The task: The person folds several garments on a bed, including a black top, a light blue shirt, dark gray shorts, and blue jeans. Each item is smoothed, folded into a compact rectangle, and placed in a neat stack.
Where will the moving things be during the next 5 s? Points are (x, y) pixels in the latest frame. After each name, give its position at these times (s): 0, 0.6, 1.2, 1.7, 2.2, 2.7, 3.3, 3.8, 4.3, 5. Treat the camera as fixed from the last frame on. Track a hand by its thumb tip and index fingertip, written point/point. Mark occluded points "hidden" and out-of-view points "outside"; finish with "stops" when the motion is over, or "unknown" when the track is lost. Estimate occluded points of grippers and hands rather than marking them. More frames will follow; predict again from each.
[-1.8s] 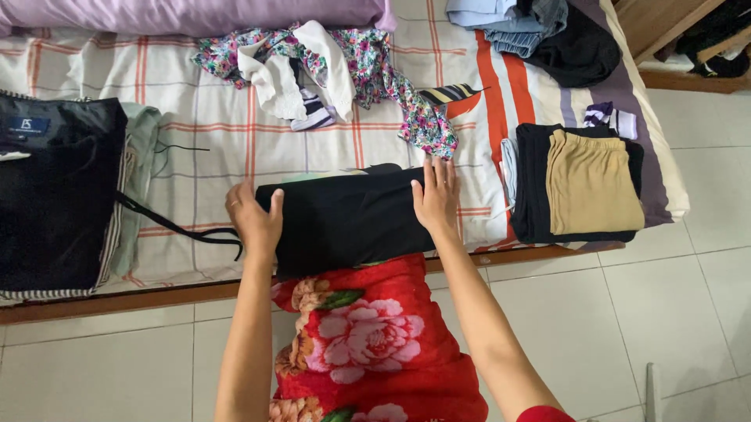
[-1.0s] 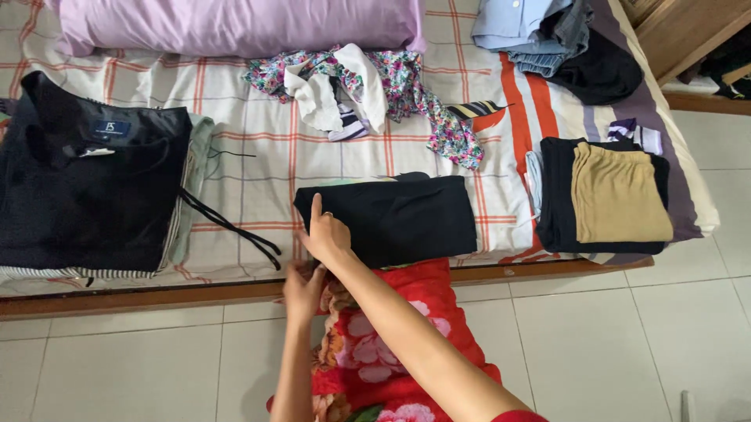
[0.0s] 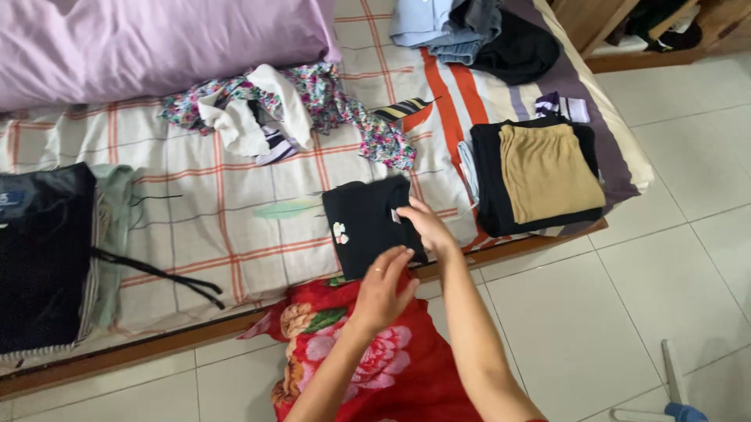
black T-shirt with small cartoon print: (371, 225) (380, 226) (349, 291) (356, 310) (357, 310) (354, 309) (355, 310) (266, 295) (6, 275) outside
left hand: (415, 279)/(412, 252) (345, 198)/(330, 189) (313, 326)/(305, 332) (315, 305)/(310, 303) (313, 275)/(311, 271) (315, 283)/(292, 269) (330, 319)/(304, 304) (217, 303)/(210, 286) outside outside
right hand: (398, 208)/(409, 198) (380, 275)/(385, 275) (385, 304)/(386, 284) (394, 301)/(402, 288) (392, 282)/(403, 260) (394, 275)/(404, 250) (383, 307)/(395, 280) (315, 279)/(319, 254) (70, 263)/(110, 226) (85, 260)/(111, 226)

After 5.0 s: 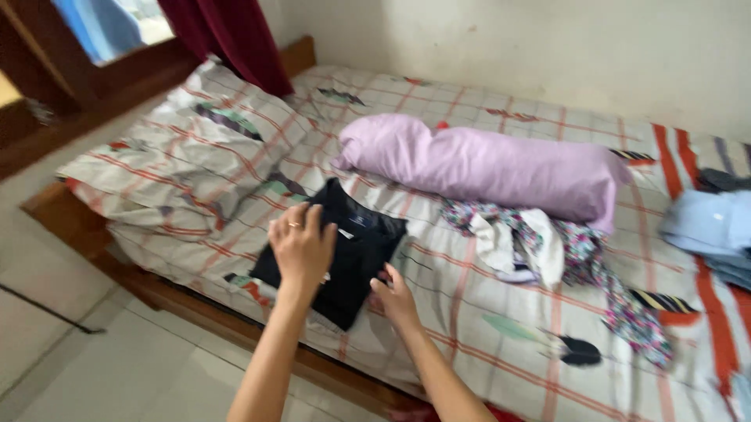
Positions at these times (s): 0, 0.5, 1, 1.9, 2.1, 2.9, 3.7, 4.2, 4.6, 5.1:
light blue shirt with white cuffs: (712, 223) (712, 223) (712, 223) (692, 229) (686, 241) outside outside outside outside (531, 418)
left hand: (330, 229)/(319, 209) (521, 357)/(520, 331) (618, 342)/(624, 322) (603, 328)/(608, 327) (592, 326)/(572, 296) (538, 385)/(576, 381) outside (446, 415)/(453, 394) (427, 393)/(449, 360) (458, 380)/(432, 343)
right hand: (371, 280)/(387, 265) (532, 305)/(544, 295) (673, 294)/(695, 280) (666, 253)/(685, 248) (661, 270)/(659, 270) outside outside outside outside outside

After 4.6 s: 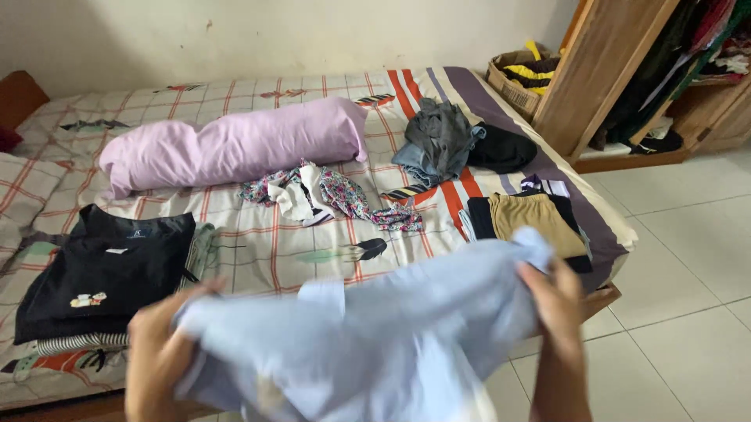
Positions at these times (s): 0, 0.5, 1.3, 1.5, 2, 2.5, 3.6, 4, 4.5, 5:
light blue shirt with white cuffs: (370, 334) (360, 307) (359, 338) (365, 341) (369, 328) (370, 318) (371, 328) (364, 324) stops
left hand: (198, 315)/(217, 286) (296, 314)/(265, 299) (257, 386)/(240, 368) (272, 365)/(230, 350) (319, 255)/(309, 256) (310, 238)/(301, 226) (355, 307)/(356, 295) (321, 295)/(301, 275) (327, 294)/(315, 273) (317, 272)/(312, 261)
right hand: (520, 265)/(524, 248) (435, 285)/(459, 268) (449, 350)/(449, 309) (453, 316)/(464, 298) (412, 259)/(409, 252) (426, 239)/(428, 225) (408, 289)/(412, 270) (397, 264)/(400, 244) (376, 275)/(377, 253) (369, 247)/(365, 233)

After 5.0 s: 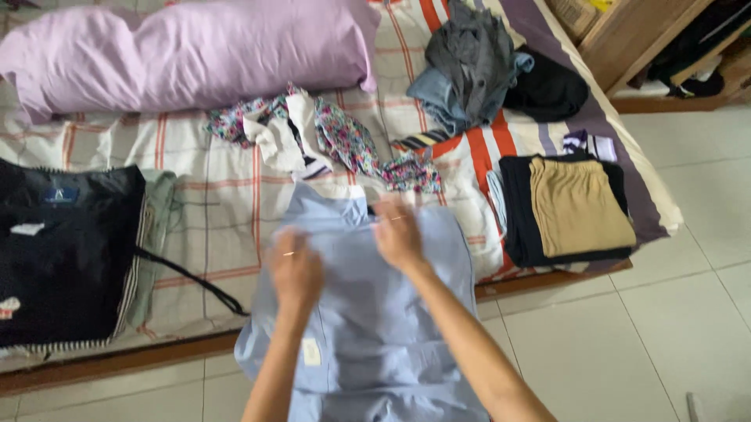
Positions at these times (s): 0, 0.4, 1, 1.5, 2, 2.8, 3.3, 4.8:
light blue shirt with white cuffs: (364, 314) (356, 285) (366, 315) (375, 361) (381, 364) (384, 327) (383, 346) (366, 317)
left hand: (312, 250)/(306, 235) (314, 224)/(281, 206) (298, 207)/(292, 201) (305, 382)/(306, 373) (274, 315)/(267, 306) (289, 312)/(300, 307) (287, 348)/(294, 352) (258, 270)/(251, 266)
right hand: (376, 221)/(373, 205) (363, 195)/(369, 189) (436, 221)/(431, 218) (455, 316)/(456, 312) (450, 281)/(451, 272) (317, 270)/(337, 263) (377, 265)/(378, 270) (451, 226)/(457, 220)

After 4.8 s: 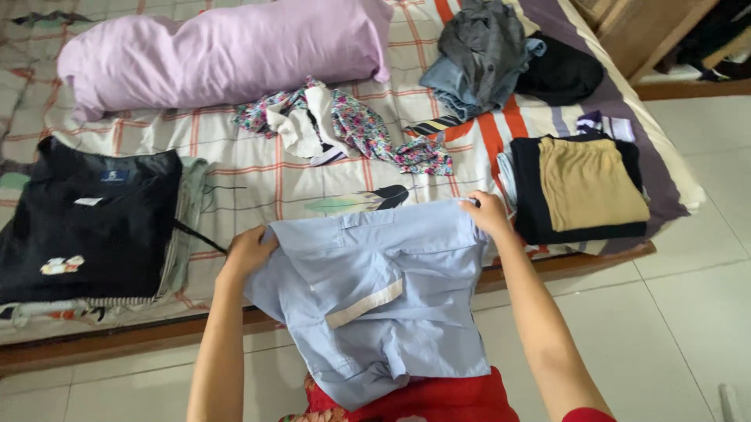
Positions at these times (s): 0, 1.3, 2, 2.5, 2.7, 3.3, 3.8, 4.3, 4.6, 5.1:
light blue shirt with white cuffs: (378, 287) (372, 292) (367, 289) (367, 292) (367, 293) (371, 290) (364, 251) (365, 252) (365, 263) (363, 264)
left hand: (279, 241)/(273, 239) (322, 309)/(336, 279) (315, 278)/(308, 279) (338, 261)/(334, 247) (348, 270)/(338, 239) (279, 243)/(276, 234) (289, 197)/(272, 170) (322, 312)/(281, 301) (310, 346)/(288, 323) (406, 351)/(396, 306)
right hand: (461, 202)/(466, 198) (383, 285)/(371, 276) (387, 240)/(392, 231) (368, 241)/(369, 222) (374, 260)/(373, 232) (461, 216)/(465, 206) (453, 166)/(467, 143) (455, 308)/(456, 306) (478, 320)/(479, 316) (385, 295)/(379, 276)

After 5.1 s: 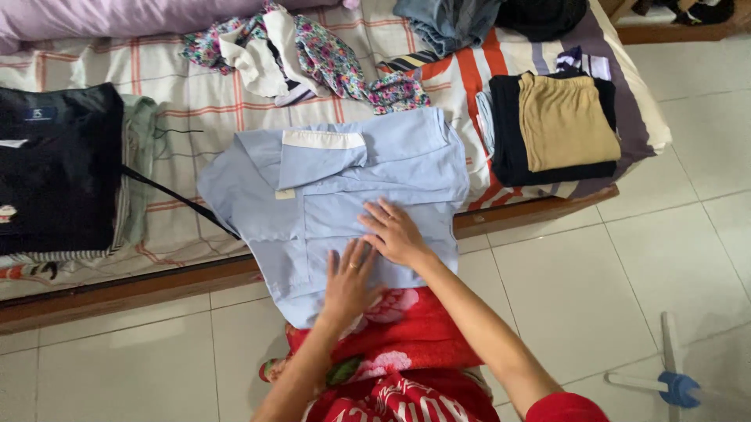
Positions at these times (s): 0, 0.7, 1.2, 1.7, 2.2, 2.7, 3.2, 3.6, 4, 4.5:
light blue shirt with white cuffs: (340, 205) (341, 212) (349, 172) (344, 174) (340, 178) (337, 185) (338, 182) stops
left hand: (387, 289)/(375, 245) (315, 339)/(317, 308) (258, 147)/(253, 146) (259, 230)/(257, 229) (253, 233)/(246, 237) (281, 227)/(279, 230) (299, 203)/(281, 182) (311, 174)/(305, 162) (247, 178)/(256, 166) (322, 175)/(329, 172)
right hand: (364, 236)/(358, 217) (438, 284)/(434, 267) (450, 142)/(455, 130) (452, 192)/(459, 189) (401, 175)/(405, 154) (401, 168)/(399, 144) (352, 145)/(353, 146) (356, 158)/(347, 149) (362, 160)/(354, 154) (350, 162)/(349, 165)

